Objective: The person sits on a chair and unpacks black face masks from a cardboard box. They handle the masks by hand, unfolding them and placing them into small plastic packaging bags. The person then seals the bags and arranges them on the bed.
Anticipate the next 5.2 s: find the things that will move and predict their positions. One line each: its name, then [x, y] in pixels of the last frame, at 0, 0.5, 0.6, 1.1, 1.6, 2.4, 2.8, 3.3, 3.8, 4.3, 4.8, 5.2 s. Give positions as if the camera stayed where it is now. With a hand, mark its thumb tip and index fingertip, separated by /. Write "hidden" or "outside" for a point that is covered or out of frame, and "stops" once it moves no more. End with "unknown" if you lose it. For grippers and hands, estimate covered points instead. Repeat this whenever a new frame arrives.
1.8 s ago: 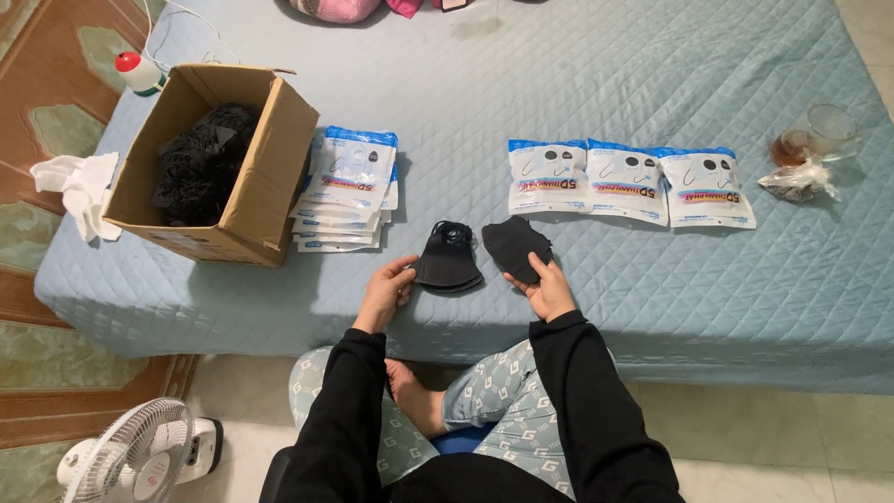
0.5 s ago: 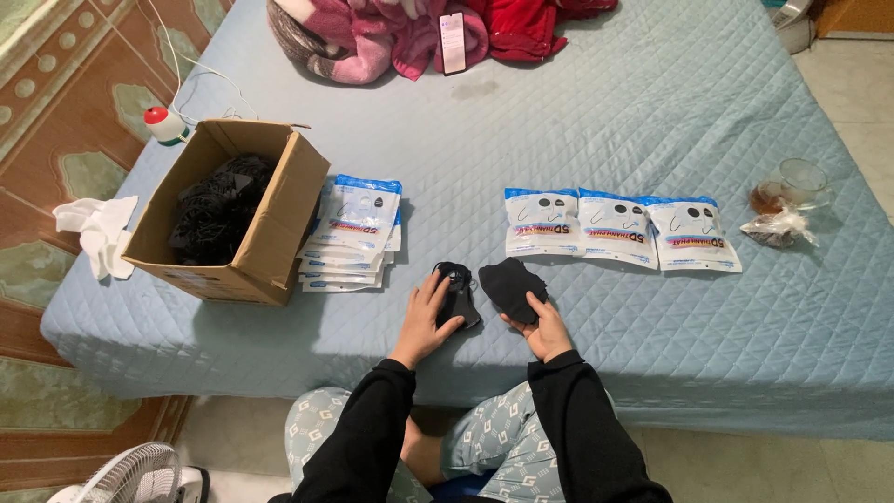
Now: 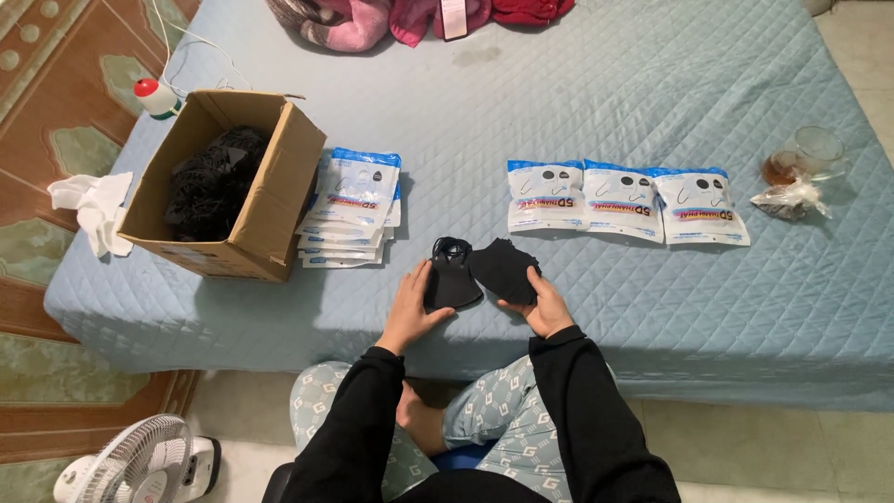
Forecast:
bunch of black face masks: [504, 271] [492, 277] [490, 280] [490, 283] [514, 267] [515, 266] [512, 266] [512, 268] [502, 273] [493, 278] [513, 272] [519, 268]
left hand: [456, 312]/[431, 260] [469, 290]/[451, 261] [469, 289]/[450, 259] [457, 283]/[456, 282] [433, 268]/[433, 263] [415, 286]/[416, 275] [442, 301]/[427, 270] [451, 308]/[437, 269] [447, 290]/[433, 263] [467, 295]/[454, 279] [443, 288]/[439, 280] [419, 277]/[418, 270]
right hand: [529, 265]/[511, 264] [512, 274]/[498, 273] [509, 276]/[495, 276] [507, 278]/[496, 278] [521, 270]/[516, 265] [530, 268]/[527, 261] [529, 269]/[525, 263] [530, 269]/[525, 263] [526, 265]/[512, 262] [515, 271]/[499, 269] [527, 265]/[513, 263] [539, 260]/[529, 259]

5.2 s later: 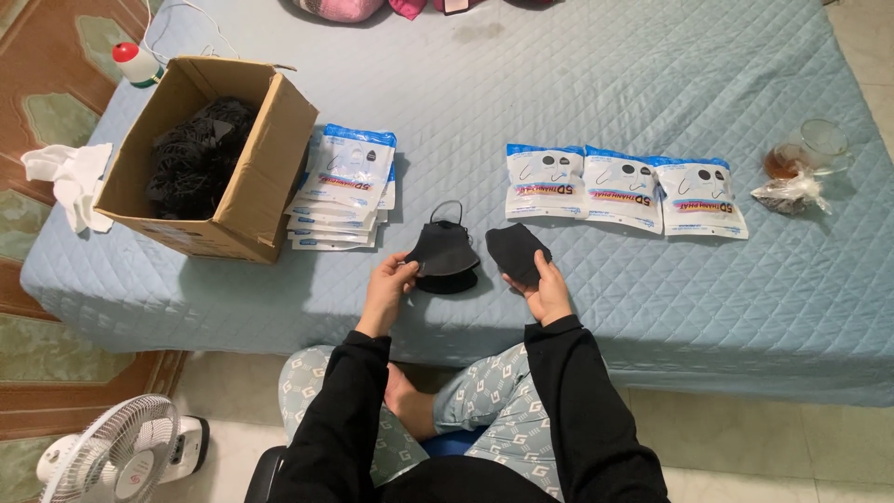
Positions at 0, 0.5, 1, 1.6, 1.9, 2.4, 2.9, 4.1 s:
bunch of black face masks: [517, 254] [510, 260] [486, 266] [508, 246] [509, 248] [509, 248] [506, 252] [514, 256]
left hand: [415, 262]/[414, 254] [427, 260]/[425, 250] [448, 274]/[444, 251] [412, 266]/[410, 253] [412, 272]/[410, 257] [463, 268]/[454, 235] [469, 273]/[459, 241] [419, 268]/[416, 248]
right hand: [538, 247]/[527, 246] [524, 252]/[511, 249] [509, 264]/[497, 258] [526, 256]/[524, 246] stops

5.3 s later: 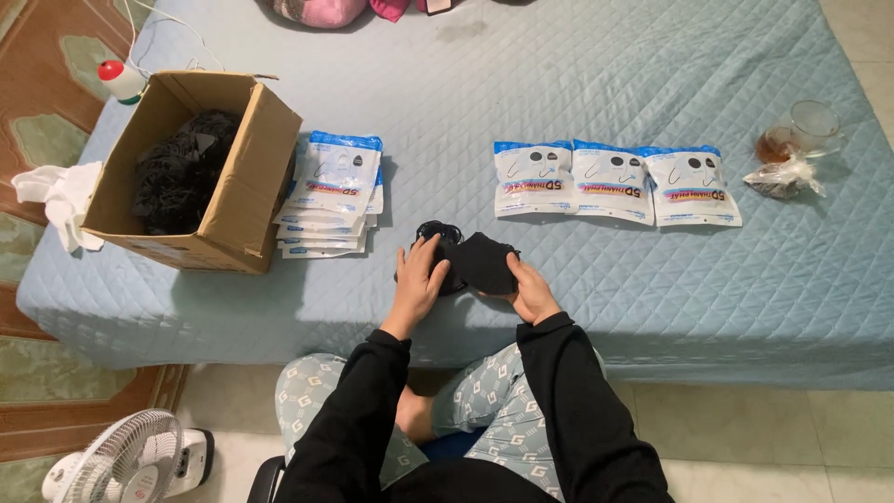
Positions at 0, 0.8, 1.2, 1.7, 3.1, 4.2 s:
bunch of black face masks: [483, 264] [485, 264] [479, 270] [503, 251] [496, 256] [494, 262]
left hand: [450, 264]/[442, 238] [461, 275]/[447, 258] [446, 275]/[445, 269] [408, 256]/[406, 249] [461, 284]/[449, 252] [391, 395]/[386, 402]
right hand: [510, 251]/[489, 251] [499, 255]/[490, 256] [497, 258]/[492, 258] [516, 252]/[513, 247] [513, 256]/[507, 248] [507, 261]/[504, 251]

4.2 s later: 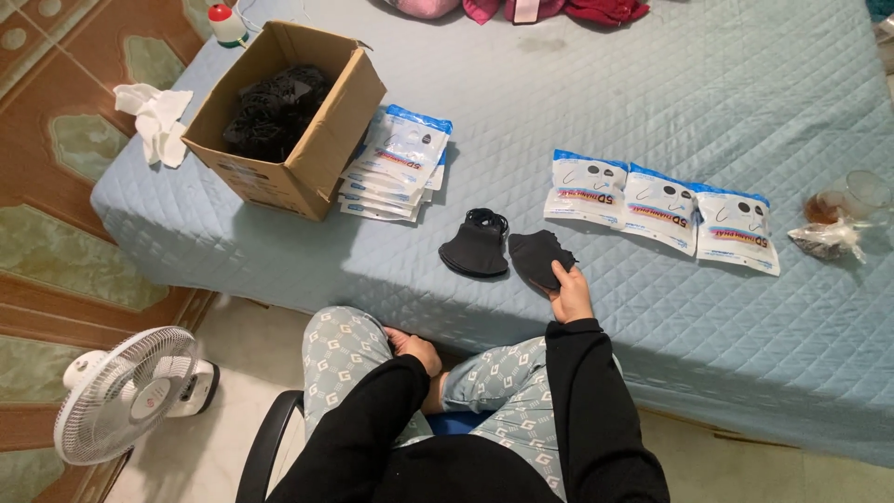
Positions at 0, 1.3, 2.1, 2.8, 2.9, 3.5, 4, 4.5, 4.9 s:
bunch of black face masks: [541, 260] [556, 282] [555, 286] [568, 304] [564, 309] [556, 319] [562, 317] [559, 324] [518, 299]
left hand: [424, 357]/[416, 364] [433, 369]/[435, 372] [431, 376]/[429, 379] [448, 388]/[439, 391] [446, 389]/[438, 392] [438, 420]/[435, 413] [439, 399]/[434, 395] [446, 408]/[443, 399] [459, 343]/[464, 330]
right hand: [554, 261]/[552, 252] [570, 284]/[569, 278] [571, 287]/[569, 280] [585, 311]/[582, 302] [582, 315]/[578, 306] [576, 328]/[571, 318] [583, 325]/[577, 317] [585, 329]/[573, 322] [533, 301]/[529, 297]

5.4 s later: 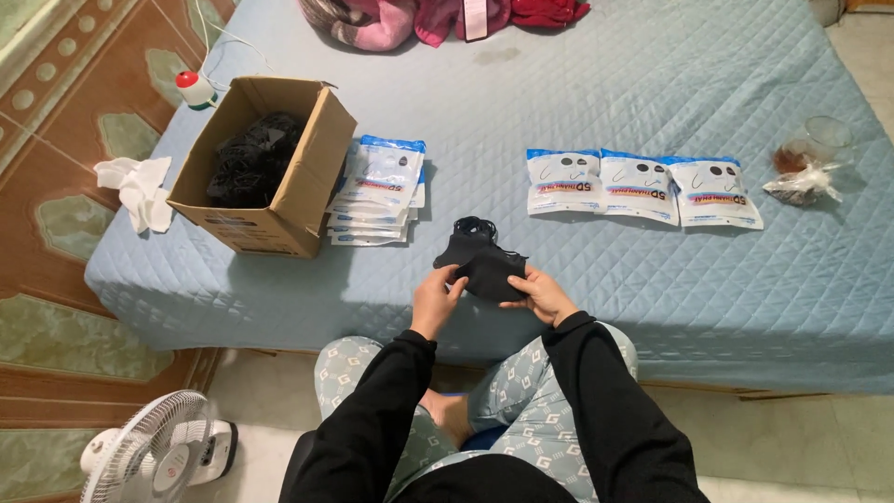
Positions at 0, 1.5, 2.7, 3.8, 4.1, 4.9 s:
bunch of black face masks: [494, 274] [527, 253] [529, 262] [508, 267] [498, 275] [470, 258]
left hand: [464, 280]/[457, 269] [444, 260]/[443, 246] [457, 241]/[458, 236] [458, 250]/[458, 242] [476, 268]/[479, 260] [451, 253]/[440, 242]
right hand: [505, 276]/[502, 272] [553, 245]/[539, 246] [544, 258]/[539, 254] [527, 258]/[523, 254] [515, 263]/[508, 260] [492, 256]/[498, 251]

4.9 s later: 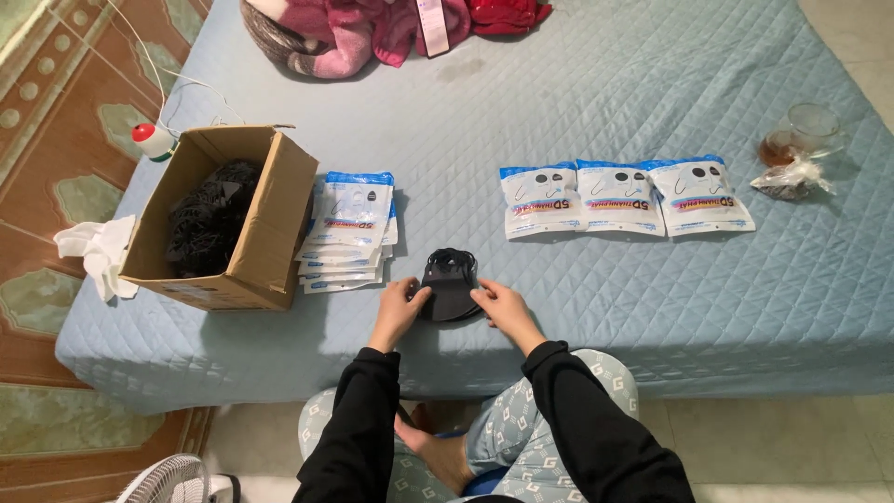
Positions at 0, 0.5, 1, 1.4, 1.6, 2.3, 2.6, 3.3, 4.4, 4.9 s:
stack of black face masks: [448, 286] [452, 292] [443, 291] [433, 315] [423, 337] [331, 321] [313, 315] [310, 309] [416, 340] [436, 338]
white and blue plastic packaging bag: [353, 212] [353, 212] [353, 212] [353, 212] [353, 212] [353, 212] [350, 208] [392, 200] [465, 271] [472, 273]
left hand: [429, 292]/[418, 279] [448, 306]/[430, 300] [451, 304]/[432, 296] [418, 299]/[416, 297] [464, 344]/[443, 295] [396, 311]/[389, 297] [388, 310]/[383, 295] [386, 306]/[381, 293] [432, 324]/[429, 302] [448, 308]/[441, 292]
right hand: [472, 290]/[479, 282] [460, 311]/[473, 291] [465, 304]/[464, 282] [458, 302]/[457, 303] [450, 324]/[454, 325] [421, 284]/[417, 271] [355, 240]/[353, 228] [387, 221]/[399, 229] [452, 303]/[459, 307] [446, 305]/[453, 308]

